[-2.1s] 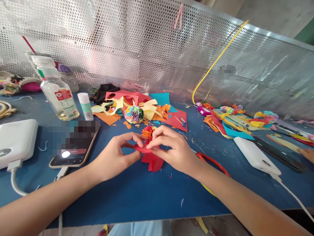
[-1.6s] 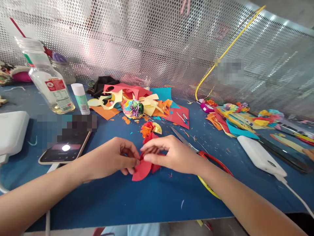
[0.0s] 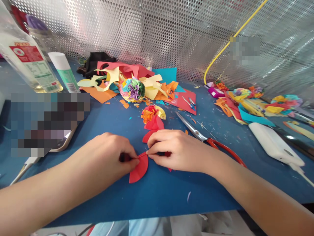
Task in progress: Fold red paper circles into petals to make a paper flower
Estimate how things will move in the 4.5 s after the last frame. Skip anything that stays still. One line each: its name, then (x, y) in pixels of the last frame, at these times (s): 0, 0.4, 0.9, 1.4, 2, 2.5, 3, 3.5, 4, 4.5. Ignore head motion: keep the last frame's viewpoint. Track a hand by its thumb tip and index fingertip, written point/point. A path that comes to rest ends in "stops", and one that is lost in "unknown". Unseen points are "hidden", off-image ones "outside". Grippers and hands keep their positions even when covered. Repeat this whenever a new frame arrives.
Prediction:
red paper petal piece: (139, 168) (140, 165) (142, 152) (141, 152) (144, 147) (146, 146) (147, 149) (148, 151) (150, 152) (149, 153)
right hand: (152, 153)/(149, 158) (148, 152)/(144, 151) (151, 142)/(148, 143) (151, 140)/(146, 140) (153, 137)/(152, 134) (152, 139)/(152, 144) (153, 141)/(153, 142) (153, 141)/(155, 145) (154, 141)/(155, 146) (153, 144)/(154, 149)

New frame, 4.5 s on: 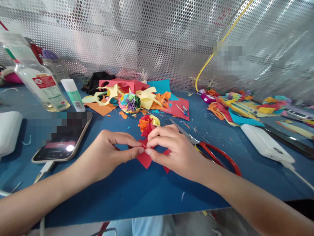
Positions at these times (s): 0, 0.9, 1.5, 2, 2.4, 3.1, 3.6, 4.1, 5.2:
red paper petal piece: (145, 157) (146, 159) (145, 163) (143, 149) (142, 167) (140, 179) stops
left hand: (143, 151)/(146, 151) (143, 155)/(141, 156) (142, 157)/(133, 159) (142, 139)/(137, 135) (142, 154)/(142, 146) (138, 163)/(138, 168) (133, 171)/(137, 176) (135, 173)/(138, 174) unknown
right hand: (147, 149)/(149, 153) (146, 151)/(146, 156) (144, 154)/(145, 157) (149, 147)/(147, 147) (147, 149)/(144, 147) (142, 165)/(139, 164) (142, 165)/(141, 164) (142, 164)/(142, 166) (142, 167)/(144, 164)

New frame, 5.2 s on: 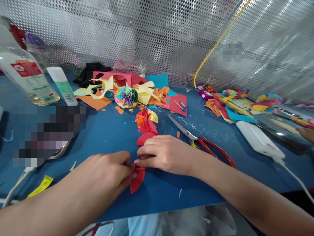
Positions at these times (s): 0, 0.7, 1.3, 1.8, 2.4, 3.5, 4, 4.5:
red paper petal piece: (137, 178) (137, 177) (138, 147) (139, 147) (141, 151) (142, 159) (141, 155) (136, 157)
right hand: (139, 165)/(141, 161) (141, 161)/(139, 162) (144, 145)/(140, 144) (146, 149)/(139, 149) (144, 146)/(143, 148) (145, 156)/(142, 158) (146, 152)/(145, 157) (142, 159)/(141, 166)

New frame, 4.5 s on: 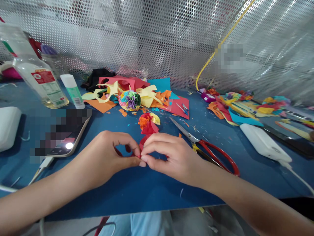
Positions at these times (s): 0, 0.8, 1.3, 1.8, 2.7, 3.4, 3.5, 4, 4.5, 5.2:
red paper petal piece: (139, 156) (144, 153) (142, 144) (145, 142) (144, 148) (142, 142) (142, 142) (139, 142) (137, 167) (132, 164)
left hand: (141, 157)/(138, 160) (138, 150)/(139, 152) (144, 149)/(141, 147) (143, 152)/(142, 147) (142, 152)/(139, 153) (139, 148)/(142, 140) (140, 148)/(143, 141) (141, 143)/(141, 139) (139, 155)/(137, 164) (129, 156)/(135, 160)
right hand: (145, 158)/(143, 164) (149, 150)/(148, 153) (151, 148)/(146, 145) (150, 146)/(151, 144) (149, 156)/(143, 151) (148, 147)/(144, 147) (147, 146)/(145, 149) (147, 149)/(143, 149) (142, 159)/(139, 159) (142, 159)/(139, 160)

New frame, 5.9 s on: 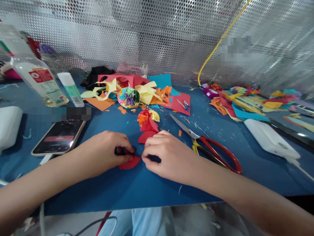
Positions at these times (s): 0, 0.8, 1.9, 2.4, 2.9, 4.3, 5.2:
red paper petal piece: (130, 162) (137, 140) (139, 136) (140, 146) (142, 142) (140, 145) (140, 142)
left hand: (128, 155)/(132, 159) (135, 142)/(139, 141) (135, 135)/(136, 136) (138, 141)/(144, 138) (138, 142)/(141, 141) (138, 142)/(141, 146) (139, 138)/(138, 141)
right hand: (145, 156)/(145, 160) (145, 139)/(140, 139) (146, 137)/(144, 136) (144, 142)/(144, 143) (146, 140)/(145, 142) (143, 143)/(145, 145) (145, 140)/(146, 144)

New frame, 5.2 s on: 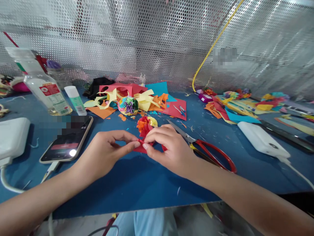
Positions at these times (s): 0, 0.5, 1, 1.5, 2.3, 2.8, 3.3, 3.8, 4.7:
red paper petal piece: (141, 147) (141, 149) (138, 150) (141, 145) (136, 150) (139, 140) (137, 135) (139, 137) (121, 117)
left hand: (139, 143)/(139, 146) (140, 146)/(143, 144) (138, 151)/(133, 151) (139, 148)/(137, 147) (138, 151)/(136, 150) (135, 141)/(136, 140) (135, 134)/(138, 130) (137, 137)/(140, 133) (121, 115)/(120, 111)
right hand: (145, 144)/(146, 148) (144, 146)/(145, 149) (140, 149)/(141, 153) (145, 145)/(145, 148) (141, 149)/(141, 150) (159, 124)/(154, 123) (152, 130)/(148, 130) (144, 144)/(142, 139) (152, 136)/(148, 130)

